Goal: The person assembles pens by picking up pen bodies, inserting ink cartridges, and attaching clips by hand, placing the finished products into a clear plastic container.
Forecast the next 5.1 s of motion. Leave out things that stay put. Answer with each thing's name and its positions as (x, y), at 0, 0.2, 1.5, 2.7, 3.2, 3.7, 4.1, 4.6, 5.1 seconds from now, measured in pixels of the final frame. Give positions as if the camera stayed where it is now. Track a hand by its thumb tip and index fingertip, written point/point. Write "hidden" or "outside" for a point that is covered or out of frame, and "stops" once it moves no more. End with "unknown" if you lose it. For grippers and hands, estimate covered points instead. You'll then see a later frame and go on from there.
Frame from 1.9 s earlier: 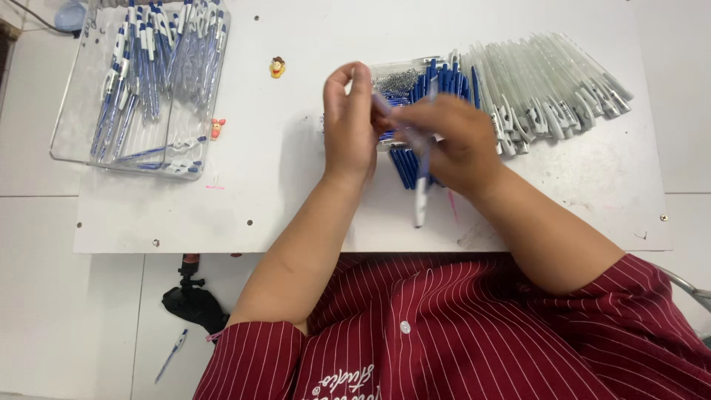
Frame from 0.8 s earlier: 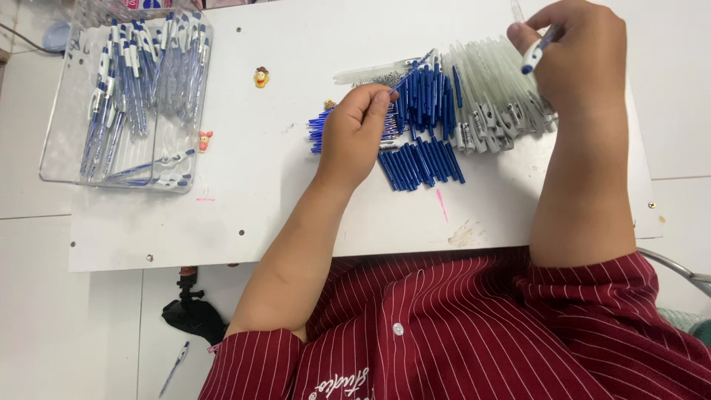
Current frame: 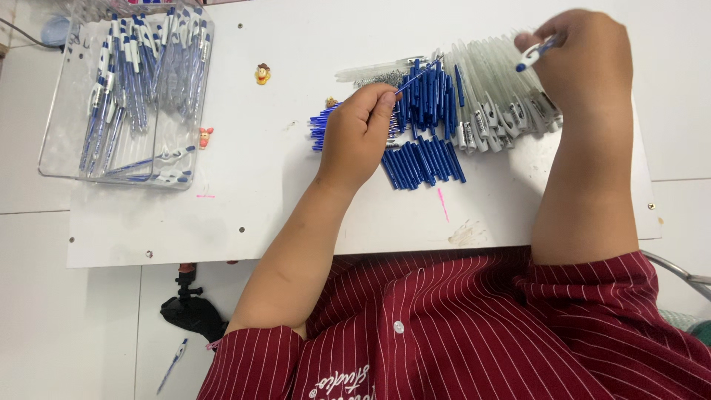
blue and white click pen: (539, 51) (517, 92) (496, 118) (424, 46) (365, 104) (376, 98) (556, 75) (504, 112) (482, 134)
clear pen barrel with white clip: hidden hidden hidden hidden hidden hidden (86, 117) (449, 61) (390, 99)
dark blue pen plunger tube: hidden hidden hidden hidden hidden hidden hidden (488, 4) (372, 43)
left hand: (390, 96)/(401, 98) (387, 101)/(396, 111) (144, 125)/(130, 133) (152, 126)/(138, 150) (162, 131)/(150, 137) (152, 133)/(138, 144) (48, 157)/(47, 169) (404, 137)/(406, 131) (381, 79)/(399, 70)
right hand: (518, 39)/(533, 44) (460, 62)/(448, 58) (475, 83)/(482, 67) (447, 19)/(427, 27) (368, 84)/(349, 85) (364, 76)/(382, 68) (533, 36)/(568, 23) (426, 76)/(417, 78) (417, 116)/(398, 115)

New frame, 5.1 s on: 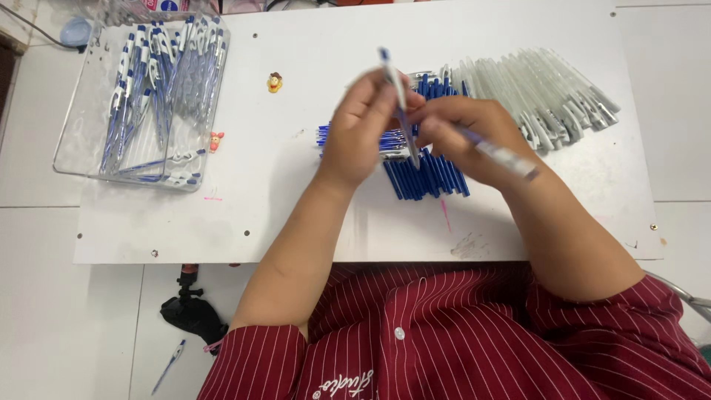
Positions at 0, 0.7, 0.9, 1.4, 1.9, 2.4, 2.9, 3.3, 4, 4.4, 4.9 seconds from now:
blue and white click pen: (489, 147) (491, 137) (476, 145) (518, 141) (539, 117) (489, 134) (511, 165) (570, 99) (423, 186) (386, 204) (410, 171)
clear pen barrel with white clip: (400, 109) (404, 110) (407, 101) (413, 103) (409, 140) (402, 131) (395, 124) (418, 116) (369, 98) (357, 93) (367, 124)
dark blue pen plunger tube: (384, 54) (414, 64) (417, 69) (426, 70) (446, 87) (428, 72) (411, 69) (515, 58) hidden hidden hidden
left hand: (391, 89)/(410, 81) (398, 91)/(423, 70) (404, 97)/(425, 70) (406, 101)/(423, 81) (414, 119)/(444, 81) (405, 112)/(427, 68) (390, 111)/(414, 65) (416, 121)/(438, 84) (369, 96)/(382, 75) (358, 94)/(371, 71) (346, 83)/(355, 72)
right hand: (425, 126)/(407, 125) (426, 121)/(430, 110) (415, 128)/(418, 118) (470, 86)/(442, 82) (476, 65)/(451, 72) (428, 117)/(427, 94) (484, 107)/(440, 88) (526, 36)/(524, 47) (404, 149)/(420, 162) (373, 179)/(399, 181) (377, 165)/(378, 134)

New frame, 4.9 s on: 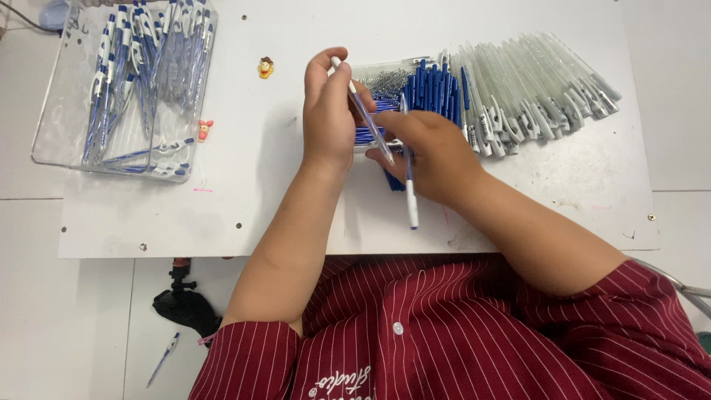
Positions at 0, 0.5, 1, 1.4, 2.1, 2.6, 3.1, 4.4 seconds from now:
blue and white click pen: (408, 161) (499, 137) (582, 100) (685, 58) (548, 71) (616, 42) (522, 95) (585, 81)
clear pen barrel with white clip: (363, 111) (455, 71) (498, 55) (576, 57) hidden hidden hidden hidden
thin blue ink refill: hidden hidden (438, 109) (439, 95) (440, 86) (436, 86) (358, 131) hidden
left hand: (341, 68)/(349, 56) (405, 85)/(415, 106) (430, 114)/(445, 131) (423, 109)/(439, 122) (415, 106)/(429, 114) (413, 105)/(426, 111) (360, 130)/(367, 127) (153, 117)/(134, 125)
right hand: (374, 154)/(375, 122) (446, 77)/(444, 70) (537, 21)/(528, 34) outside/(589, 32) (514, 59)/(531, 62) outside/(586, 28) (469, 64)/(470, 73) (535, 55)/(540, 43)

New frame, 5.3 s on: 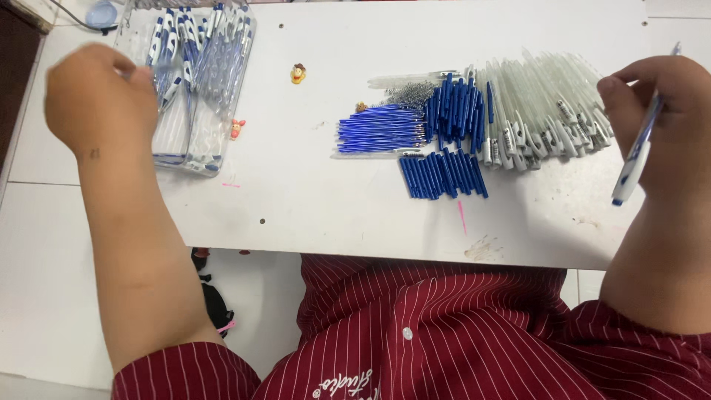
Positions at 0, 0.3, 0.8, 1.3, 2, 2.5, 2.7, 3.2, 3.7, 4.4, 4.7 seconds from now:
blue and white click pen: (644, 128) (571, 176) (518, 159) (538, 157) (510, 168) (548, 152) (526, 146) (560, 142) (507, 168) (569, 153) (490, 177)
clear pen barrel with white clip: hidden (371, 92) (460, 135) (419, 136) (428, 139) (415, 167) (420, 180) (406, 168) (413, 166) (424, 177) (356, 142)
dark blue pen plunger tube: hidden (438, 81) (485, 108) (439, 88) (443, 92) hidden hidden hidden hidden (472, 127) hidden
left hand: (142, 71)/(130, 73) (327, 99)/(330, 95) (450, 155)/(460, 141) (414, 133)/(437, 131) (424, 152)/(441, 115) (419, 171)/(438, 113) (420, 188)/(453, 130) (412, 170)/(437, 112) (413, 177)/(437, 111) (419, 184)/(455, 131) (356, 137)/(350, 80)
right hand: (604, 80)/(613, 87) (510, 117)/(514, 96) (458, 127)/(464, 135) (478, 128)/(465, 116) (446, 147)/(443, 136) (499, 109)/(467, 100) (466, 119)/(455, 122) (556, 108)/(472, 99) (450, 144)/(441, 128) (490, 106)/(480, 116) (417, 156)/(417, 145)

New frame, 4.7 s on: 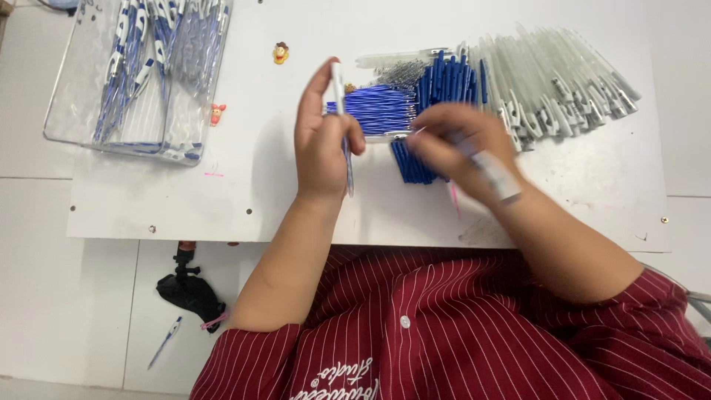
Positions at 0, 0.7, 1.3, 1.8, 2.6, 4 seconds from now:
blue and white click pen: (483, 161) (403, 182) (451, 168) (590, 113) (654, 31) (435, 96)
clear pen barrel with white clip: (343, 128) (357, 130) (406, 129) (521, 65) (649, 72) hidden
thin blue ink refill: hidden hidden hidden (430, 134) (420, 107) (373, 109)
left hand: (344, 122)/(335, 61) (357, 129)/(349, 66) (366, 105)/(369, 97) (413, 138)/(425, 148) (397, 124)/(406, 136) (363, 116)/(367, 114)
right hand: (407, 142)/(407, 130) (394, 158)/(392, 145) (410, 138)/(410, 123) (539, 45)/(529, 58) (673, 59)/(613, 41) (415, 65)/(417, 64)

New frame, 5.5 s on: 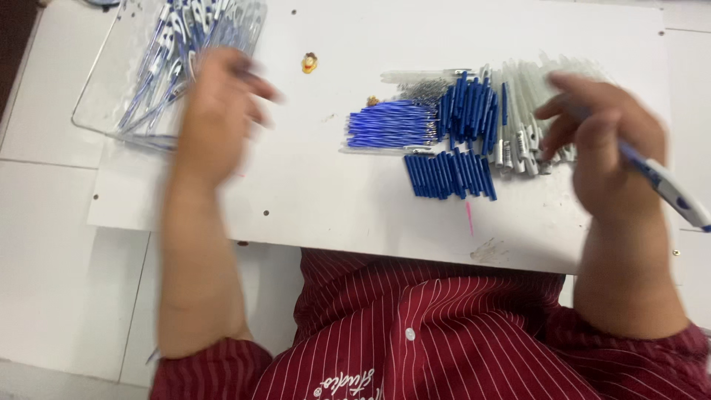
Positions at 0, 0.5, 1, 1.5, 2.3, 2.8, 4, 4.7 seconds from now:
blue and white click pen: (650, 172) (527, 207) (520, 218) (556, 185) (536, 219) (556, 210) (418, 189) (539, 202)
clear pen barrel with white clip: (242, 73) (425, 169) (430, 171) (429, 230) (417, 220) (423, 233) (365, 185) (480, 149)
dark blue pen plunger tube: hidden (443, 108) (449, 116) (479, 171) (462, 150) (467, 178) hidden hidden
left hand: (242, 108)/(257, 71) (423, 170)/(444, 147) (429, 178)/(438, 153) (434, 237)/(468, 174) (427, 222)/(456, 156) (421, 237)/(453, 169) (366, 175)/(345, 126) (403, 181)/(416, 190)
right hand: (595, 122)/(552, 87) (455, 177)/(461, 156) (452, 181)/(450, 166) (489, 148)/(476, 158) (462, 184)/(448, 157) (493, 146)/(477, 155) (404, 172)/(410, 149) (487, 139)/(469, 141)

